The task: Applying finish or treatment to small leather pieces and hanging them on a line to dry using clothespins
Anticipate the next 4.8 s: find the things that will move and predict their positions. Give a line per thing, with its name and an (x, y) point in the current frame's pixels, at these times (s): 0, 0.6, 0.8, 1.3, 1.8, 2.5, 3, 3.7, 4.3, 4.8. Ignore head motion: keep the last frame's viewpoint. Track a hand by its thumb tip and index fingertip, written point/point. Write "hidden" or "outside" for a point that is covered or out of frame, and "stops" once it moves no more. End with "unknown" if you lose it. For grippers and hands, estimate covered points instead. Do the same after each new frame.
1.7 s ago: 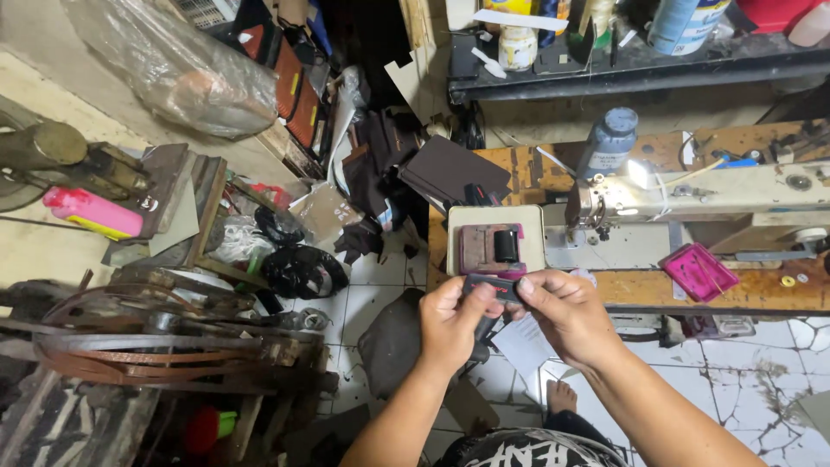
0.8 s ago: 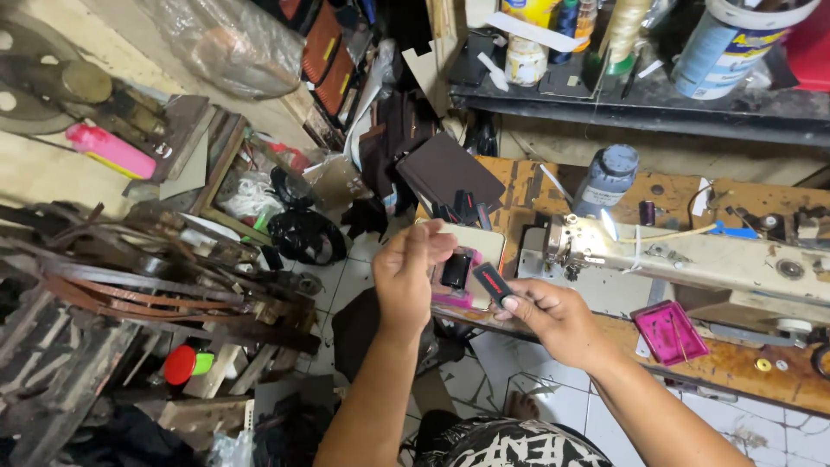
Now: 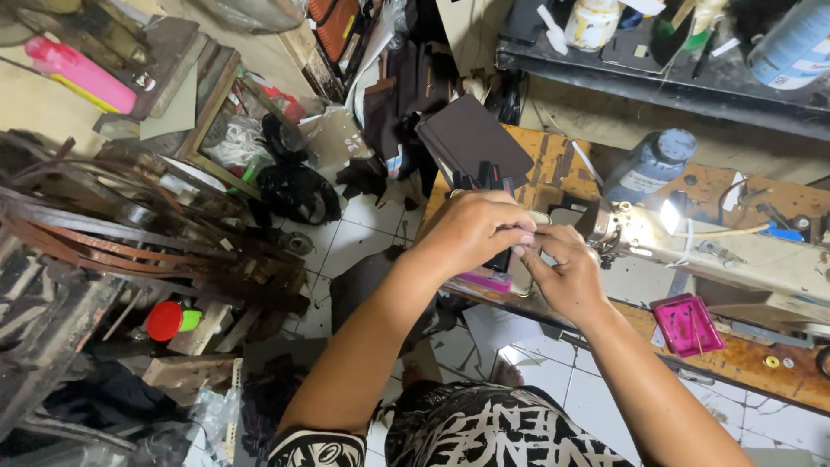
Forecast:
black leather tag with red logo: (529, 241) (514, 249) (517, 250) (515, 246) (503, 245) (503, 248) (512, 250) (515, 247) (509, 243) (499, 236)
left hand: (527, 236)/(531, 229) (512, 243)/(514, 240) (512, 244)/(514, 241) (507, 242)/(509, 239) (488, 239)/(489, 235) (481, 245)/(482, 239) (490, 246)/(490, 242) (500, 246)/(501, 241) (491, 244)/(492, 241) (479, 239)/(484, 232)
right hand: (513, 250)/(521, 245) (508, 252)/(512, 248) (510, 254)/(514, 249) (517, 255)/(519, 249) (513, 257)/(517, 250) (520, 260)/(525, 254) (529, 259)/(534, 253) (525, 258)/(530, 249) (503, 261)/(512, 240) (503, 253)/(506, 239)

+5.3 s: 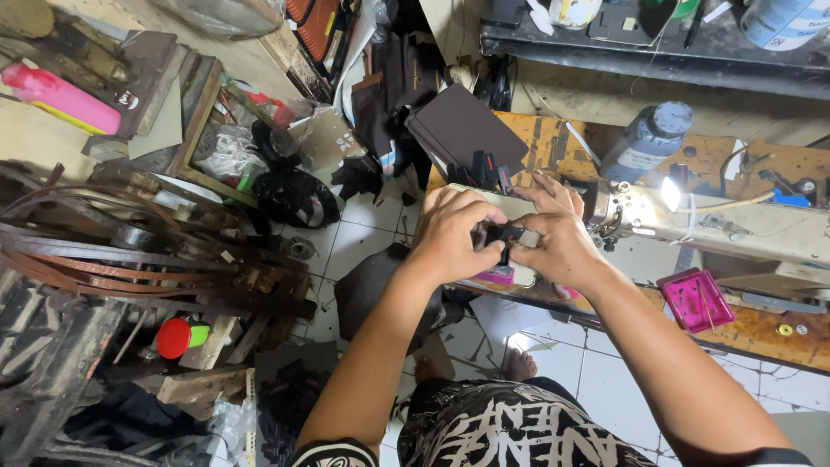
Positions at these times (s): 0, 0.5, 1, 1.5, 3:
black leather tag with red logo: (501, 231) (495, 231) (489, 238) (504, 244) (511, 246)
left hand: (499, 248)/(501, 221) (501, 242)/(497, 228) (480, 243)/(480, 232) (490, 247)/(490, 239) (512, 251)/(511, 244)
right hand: (512, 248)/(513, 234) (509, 248)/(513, 237) (505, 250)/(509, 240) (519, 255)/(525, 244) (532, 256)/(534, 243)

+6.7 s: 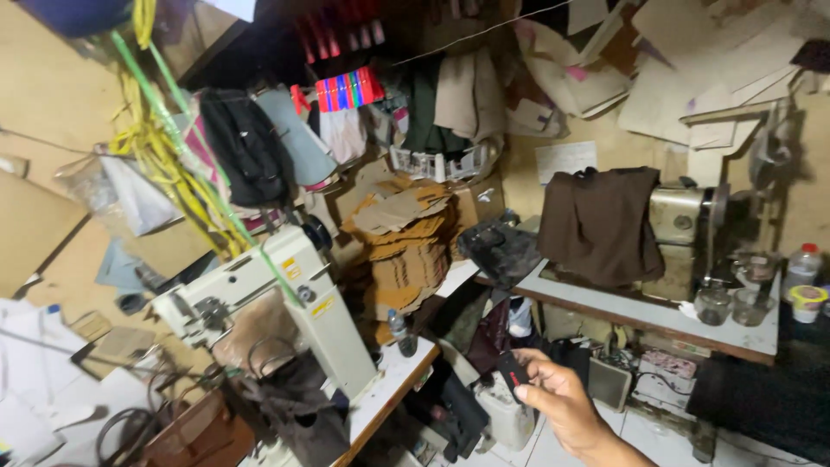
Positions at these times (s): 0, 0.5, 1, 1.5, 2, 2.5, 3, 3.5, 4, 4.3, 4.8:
black leather tag with red logo: (514, 375) (624, 210) (707, 76) outside outside outside outside outside outside outside outside
right hand: (517, 392)/(523, 392) (621, 230)/(629, 231) (703, 97)/(710, 94) outside outside outside outside outside outside outside outside

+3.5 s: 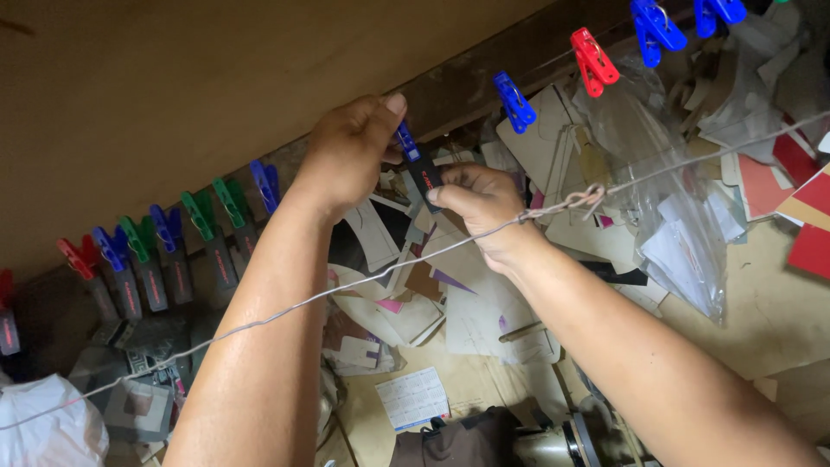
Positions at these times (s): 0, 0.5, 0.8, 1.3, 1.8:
black leather tag with red logo: (427, 179) (426, 179) (400, 178) (348, 198) (336, 202)
blue plastic clothespin: (406, 140) (407, 142) (374, 128) (314, 152) (299, 158)
left hand: (393, 100)/(404, 115) (396, 104)/(399, 121) (342, 86)/(358, 90) (158, 249)/(189, 214) outside
right hand: (431, 194)/(435, 187) (428, 192)/(432, 186) (409, 198)/(411, 200) (354, 214)/(362, 218) (341, 218)/(345, 220)

